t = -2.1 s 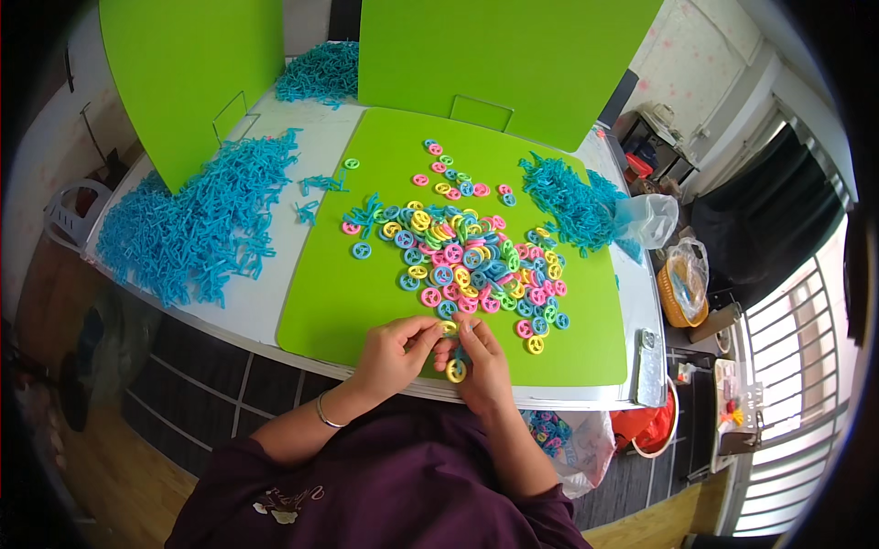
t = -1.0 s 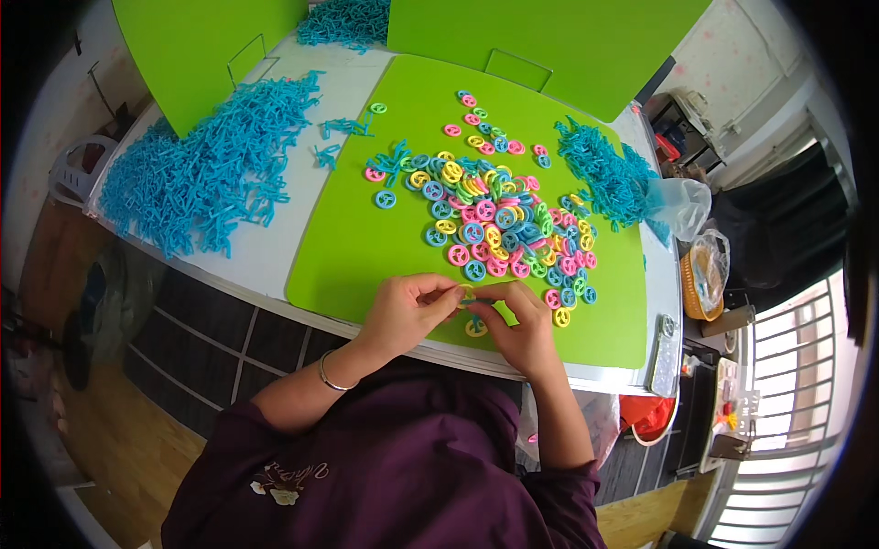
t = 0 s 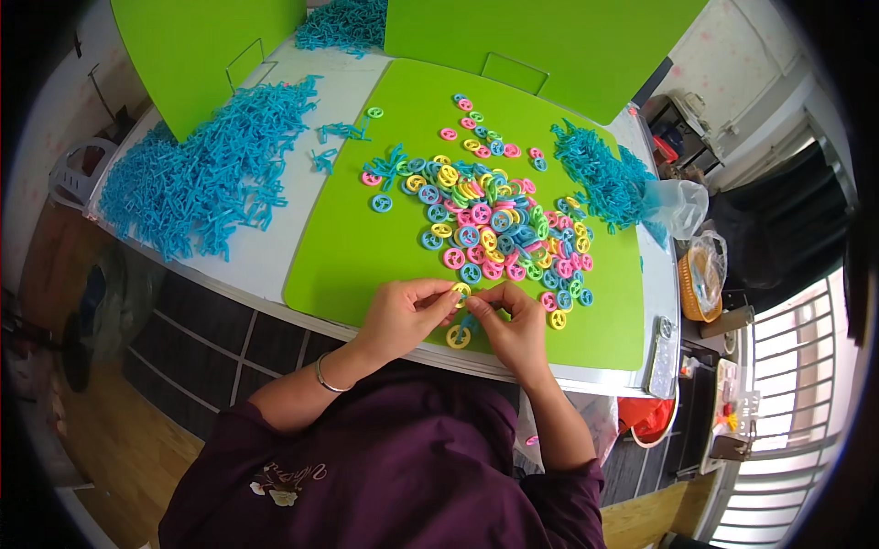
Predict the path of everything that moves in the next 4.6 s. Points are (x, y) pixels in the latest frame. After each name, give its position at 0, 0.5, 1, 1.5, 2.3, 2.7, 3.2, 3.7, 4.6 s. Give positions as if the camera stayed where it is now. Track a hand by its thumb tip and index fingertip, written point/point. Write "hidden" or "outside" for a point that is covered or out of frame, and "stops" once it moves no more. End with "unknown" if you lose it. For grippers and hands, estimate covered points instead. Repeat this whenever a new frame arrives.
yellow plastic wheel: (460, 292) (467, 294) (561, 397) hidden hidden hidden hidden hidden hidden
blue toy frame with yellow wheel: (463, 327) (472, 326) (562, 417) hidden hidden hidden hidden hidden hidden
blue plastic toy frame: hidden hidden hidden hidden hidden (513, 244) (510, 276) (491, 281) (479, 289)
blue plastic wheel: hidden hidden hidden hidden hidden (448, 250) (453, 254) (470, 273) (464, 265)
left hand: (455, 296)/(461, 291) (452, 289)/(461, 285) (452, 294)/(462, 283) (438, 296)/(455, 261) (431, 272)/(434, 245) (423, 249)/(420, 226) (450, 259)/(447, 240) (461, 272)/(465, 263) (452, 261)/(461, 255)
right hand: (473, 301)/(477, 299) (480, 297)/(477, 287) (574, 398)/(572, 383) (529, 285)/(529, 273) (449, 223)/(447, 206) (508, 256)/(510, 236) (502, 280)/(501, 264) (483, 287)/(483, 271) (486, 293)/(494, 263)

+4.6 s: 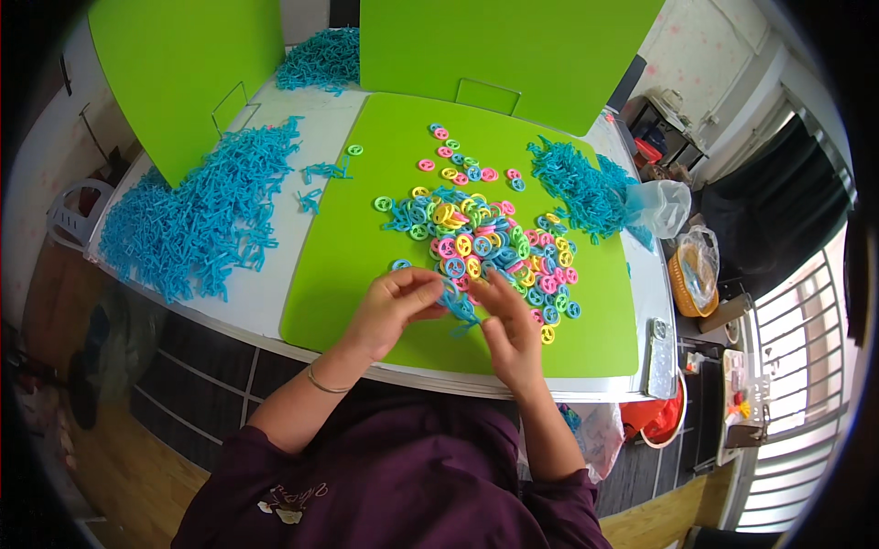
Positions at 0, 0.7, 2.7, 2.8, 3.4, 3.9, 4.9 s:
blue plastic toy frame: (464, 313) (511, 325) (480, 349) (480, 349) (482, 335) (477, 334) (464, 344)
blue plastic wheel: (448, 291) (505, 353) (480, 371) (478, 369) (474, 366) (479, 341) hidden
blue plastic wheel: hidden (460, 307) (465, 331) (465, 330) (464, 330) (462, 330) (458, 343)
left hand: (435, 288)/(444, 282) (462, 314)/(463, 297) (465, 339)/(458, 337) (464, 338)/(457, 337) (455, 320)/(449, 337) (458, 320)/(456, 330) (460, 328)/(452, 343)
right hand: (471, 316)/(476, 287) (506, 318)/(501, 317) (481, 327)/(474, 323) (480, 328)/(473, 321) (472, 333)/(480, 293) (465, 342)/(477, 310) (469, 347)/(477, 332)

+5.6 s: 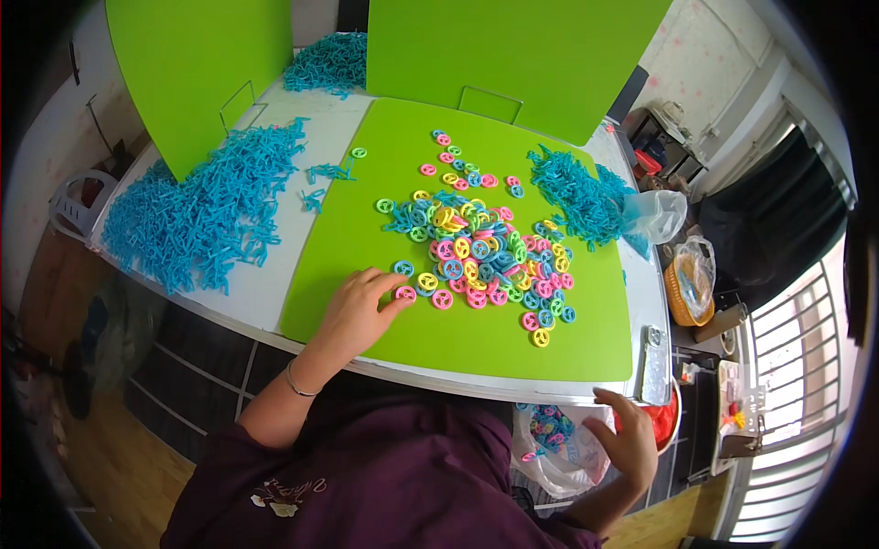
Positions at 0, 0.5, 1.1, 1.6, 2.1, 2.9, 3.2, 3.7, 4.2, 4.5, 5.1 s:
pink plastic wheel: (405, 294) (437, 313) stops
bunch of blue plastic toy frames: (242, 236) (242, 236) (242, 236) (236, 231) (235, 213) (414, 218) (414, 210) stops
blue plastic toy frame: hidden hidden hidden hidden hidden hidden hidden hidden (488, 280) (496, 308) (484, 315)
yellow plastic wheel: (427, 281) (427, 281) (427, 281) (427, 281) (427, 281) (427, 281) (427, 281) (427, 281) (423, 282) (455, 296) (465, 320)
left hand: (409, 302)/(403, 283) (437, 324)/(438, 301) (224, 269)/(167, 243) (266, 273)/(209, 210) (272, 233)/(236, 187) (411, 246)/(401, 185) (415, 281)/(418, 248) (385, 259)/(403, 235) (421, 291)/(422, 276) (449, 293)/(447, 298) (459, 306)/(475, 315)
right hand: (586, 420)/(599, 392) (477, 224)/(482, 201) (318, 155)/(333, 144) (221, 192)/(243, 175) (241, 194)/(252, 176) (471, 215)/(469, 186) (506, 276)/(502, 261) (442, 280)/(433, 261) (481, 292)/(477, 269) (485, 302)/(477, 293) (482, 314)/(469, 306)

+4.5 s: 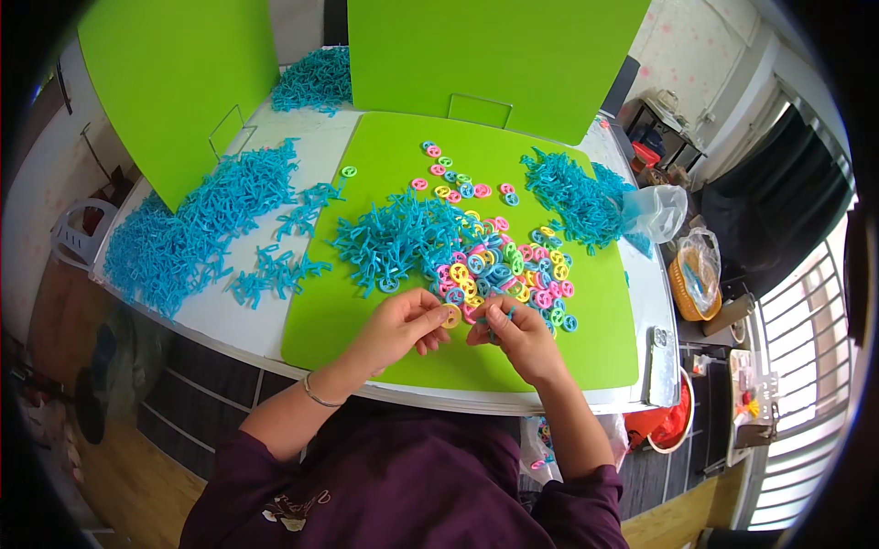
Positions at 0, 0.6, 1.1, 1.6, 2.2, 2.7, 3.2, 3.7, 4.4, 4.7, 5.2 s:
blue plastic toy frame: (494, 323) (483, 330) (482, 333) (486, 327) (493, 329) (469, 338) (469, 347) (468, 356) (517, 328) (494, 325) (472, 334)
yellow plastic wheel: (450, 316) (463, 338) (458, 335) (462, 333) (470, 340) (464, 326) (468, 332) (465, 335) (503, 345) (479, 350) hidden
yellow plastic wheel: hidden hidden hidden hidden hidden hidden hidden hidden (462, 284) (457, 316) (462, 329)
left hand: (446, 310)/(445, 315) (457, 322)/(475, 330) (450, 321)/(458, 344) (455, 322)/(458, 345) (460, 327)/(464, 347) (458, 326)/(459, 339) (462, 335)/(459, 341) (459, 335)/(461, 336) (461, 301)/(465, 290) (450, 310)/(460, 306) (452, 326)/(460, 317)
right hand: (483, 317)/(475, 307) (480, 330)/(468, 321) (474, 337)/(463, 325) (475, 331)/(468, 318) (483, 326)/(476, 322) (475, 339)/(475, 328) (480, 344)/(476, 339) (480, 359)/(487, 339) (510, 325)/(509, 318) (488, 324)/(485, 319) (469, 341)/(473, 315)

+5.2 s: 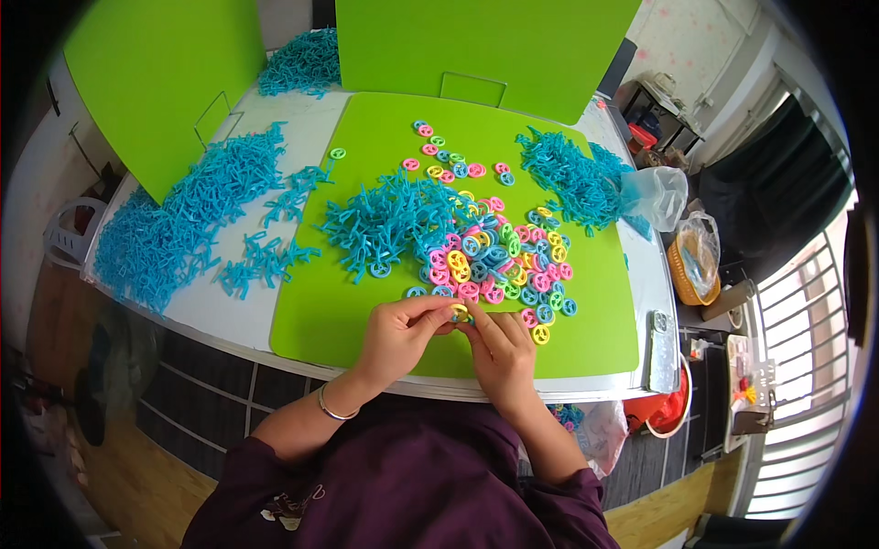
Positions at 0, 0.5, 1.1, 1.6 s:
blue plastic toy frame: (470, 320) (489, 333) hidden hidden
yellow plastic wheel: (459, 314) (474, 327) hidden hidden
left hand: (449, 311)/(456, 302) (448, 312)/(456, 284) (374, 263)/(372, 254) (427, 298)/(437, 290)
right hand: (466, 327)/(470, 300) (490, 339)/(492, 318) (569, 404)/(583, 372) (460, 298)/(457, 267)

